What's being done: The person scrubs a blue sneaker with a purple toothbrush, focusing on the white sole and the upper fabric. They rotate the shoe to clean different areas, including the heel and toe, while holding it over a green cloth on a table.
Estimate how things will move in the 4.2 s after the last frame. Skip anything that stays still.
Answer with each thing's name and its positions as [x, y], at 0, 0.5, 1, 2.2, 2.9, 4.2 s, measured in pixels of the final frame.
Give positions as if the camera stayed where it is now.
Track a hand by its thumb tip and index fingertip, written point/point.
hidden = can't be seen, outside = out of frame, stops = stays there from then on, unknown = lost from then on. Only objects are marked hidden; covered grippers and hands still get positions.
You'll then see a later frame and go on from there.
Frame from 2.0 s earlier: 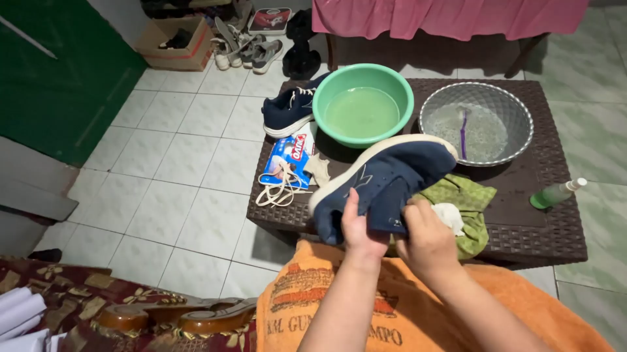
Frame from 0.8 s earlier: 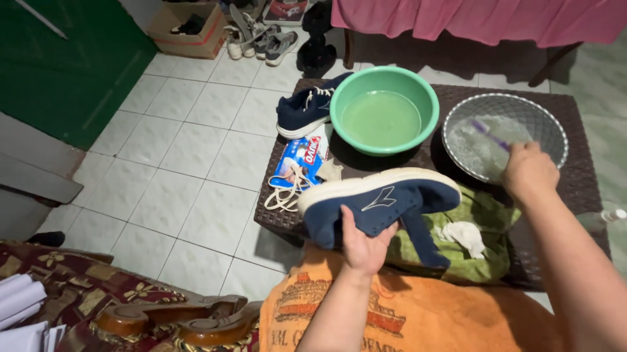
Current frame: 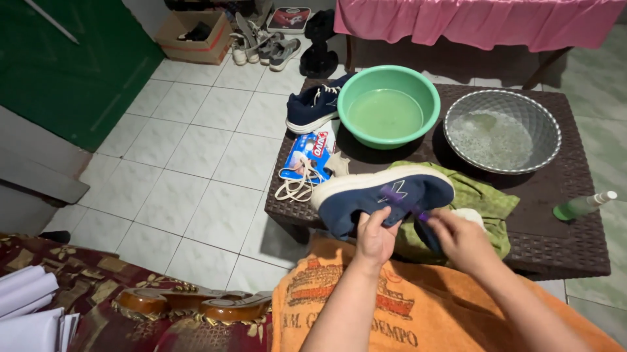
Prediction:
purple toothbrush: [406, 204] [436, 197] [412, 211] [465, 197] [408, 223] [406, 226]
crumpled white wipe: [469, 217] [469, 217] [469, 217] [459, 218] [513, 220] [513, 220]
left hand: [385, 207]/[379, 198] [395, 219]/[387, 204] [401, 230]/[400, 224] [385, 225]/[375, 207] [398, 225]/[386, 204] [407, 228]/[406, 209]
right hand: [430, 222]/[426, 213] [451, 218]/[448, 214] [425, 228]/[422, 222] [461, 214]/[472, 207] [427, 243]/[423, 230] [418, 246]/[416, 241]

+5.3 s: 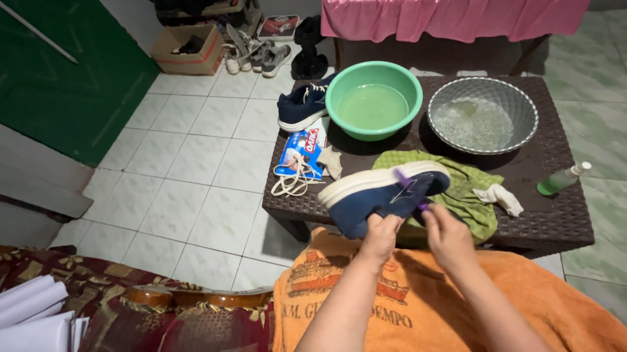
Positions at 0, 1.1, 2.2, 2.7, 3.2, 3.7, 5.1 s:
unlaced navy sneaker with white sole: [382, 194] [378, 192] [396, 189] [397, 192] [389, 190] [387, 189] [391, 194]
purple toothbrush: [413, 193] [482, 134] [441, 182] [429, 182] [413, 183] [439, 187] [427, 184]
left hand: [399, 220]/[399, 228] [380, 192]/[381, 216] [353, 192]/[376, 179] [350, 195]/[371, 179] [344, 201]/[370, 179] [347, 206]/[372, 185] [351, 209]/[379, 185]
right hand: [423, 214]/[421, 210] [505, 153]/[502, 143] [452, 206]/[444, 207] [440, 206]/[433, 202] [425, 205]/[421, 202] [448, 205]/[446, 208] [433, 203]/[431, 204]

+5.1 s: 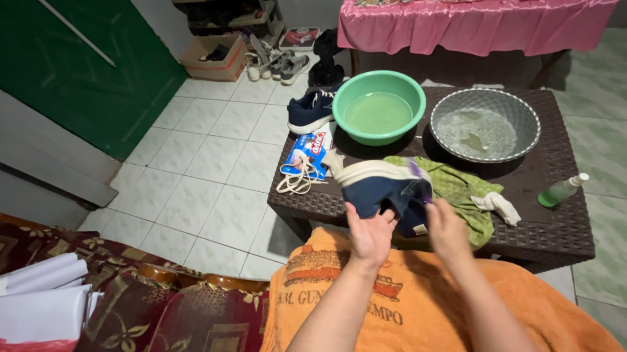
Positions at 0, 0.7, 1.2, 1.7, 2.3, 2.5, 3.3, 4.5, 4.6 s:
purple toothbrush: [422, 184] [414, 182] [439, 191] [446, 186] [419, 186] [442, 193] [441, 195] [450, 194] [422, 183]
left hand: [345, 202]/[374, 181] [353, 200]/[382, 178] [340, 203]/[367, 183] [341, 203]/[368, 182] [336, 199]/[366, 183] [332, 202]/[360, 187] [326, 203]/[354, 189] [351, 204]/[373, 190] [351, 201]/[374, 186]
right hand: [426, 202]/[426, 205] [422, 205]/[420, 204] [445, 210]/[443, 210] [451, 206]/[451, 210] [423, 207]/[425, 211] [448, 210]/[448, 214] [448, 213]/[447, 219] [452, 211]/[453, 214] [429, 206]/[430, 210]

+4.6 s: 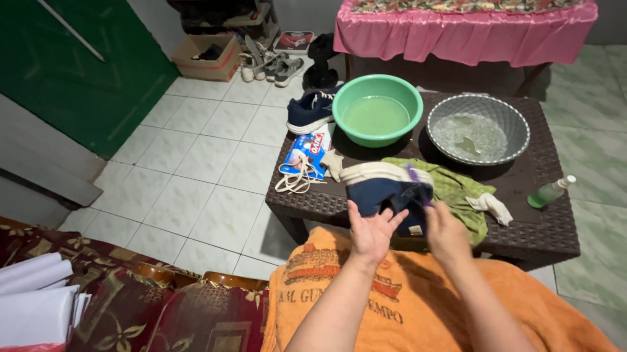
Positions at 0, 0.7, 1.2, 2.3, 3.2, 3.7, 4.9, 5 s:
unlaced navy sneaker with white sole: [386, 190] [383, 192] [404, 174] [412, 191] [364, 187] [373, 180] [388, 191] [389, 192]
purple toothbrush: [419, 187] [439, 196] [475, 184] [445, 191] [407, 199] [460, 161] [402, 198] [384, 211]
left hand: [352, 203]/[374, 188] [347, 207]/[368, 195] [386, 154]/[390, 163] [408, 163]/[410, 181] [313, 173]/[316, 171] [348, 191]/[313, 173] [357, 196]/[336, 201] [359, 197]/[337, 201]
right hand: [426, 209]/[426, 212] [442, 214]/[442, 215] [486, 215]/[483, 214] [471, 211]/[484, 222] [417, 219]/[420, 229] [477, 183]/[481, 183] [418, 220]/[419, 215] [402, 230]/[400, 223]

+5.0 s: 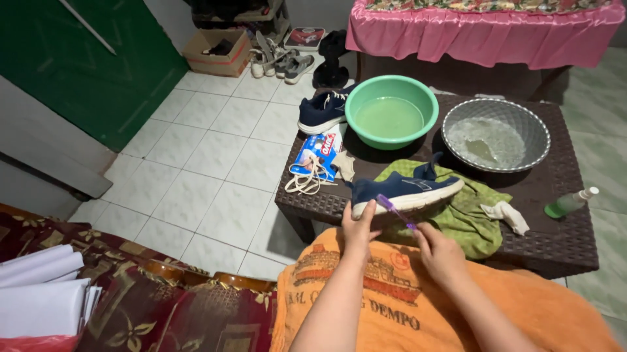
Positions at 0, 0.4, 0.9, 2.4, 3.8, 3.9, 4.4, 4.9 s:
purple toothbrush: [398, 213] [411, 213] [466, 196] [429, 211] [456, 203] [412, 213] [464, 202] [461, 198]
right hand: [416, 233]/[414, 227] [429, 234]/[429, 227] [476, 216]/[474, 215] [444, 229]/[444, 230] [467, 224]/[468, 226] [424, 240]/[426, 233] [471, 223]/[472, 225] [468, 220]/[469, 220]

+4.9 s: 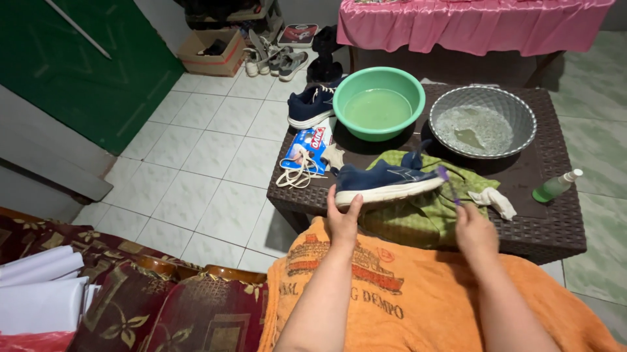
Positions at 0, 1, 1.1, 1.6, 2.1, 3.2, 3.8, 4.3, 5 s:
unlaced navy sneaker with white sole: [387, 183] [386, 183] [387, 185] [399, 182] [414, 173] [404, 176] [398, 180] [400, 184] [408, 180]
purple toothbrush: [450, 187] [441, 189] [457, 186] [477, 177] [479, 154] [457, 178] [440, 183] [444, 213] [466, 206]
left hand: [361, 193]/[333, 185] [354, 192]/[330, 191] [354, 192]/[331, 190] [344, 193]/[335, 184] [387, 206]/[356, 171] [413, 201]/[407, 176] [396, 208]/[396, 184] [395, 220]/[408, 193] [404, 209]/[389, 183]
right hand: [456, 208]/[458, 208] [450, 209]/[451, 211] [461, 204]/[462, 208] [463, 193]/[467, 191] [433, 186]/[479, 152] [480, 208]/[480, 198] [459, 209]/[452, 207] [470, 238]/[475, 224] [481, 231]/[478, 237]

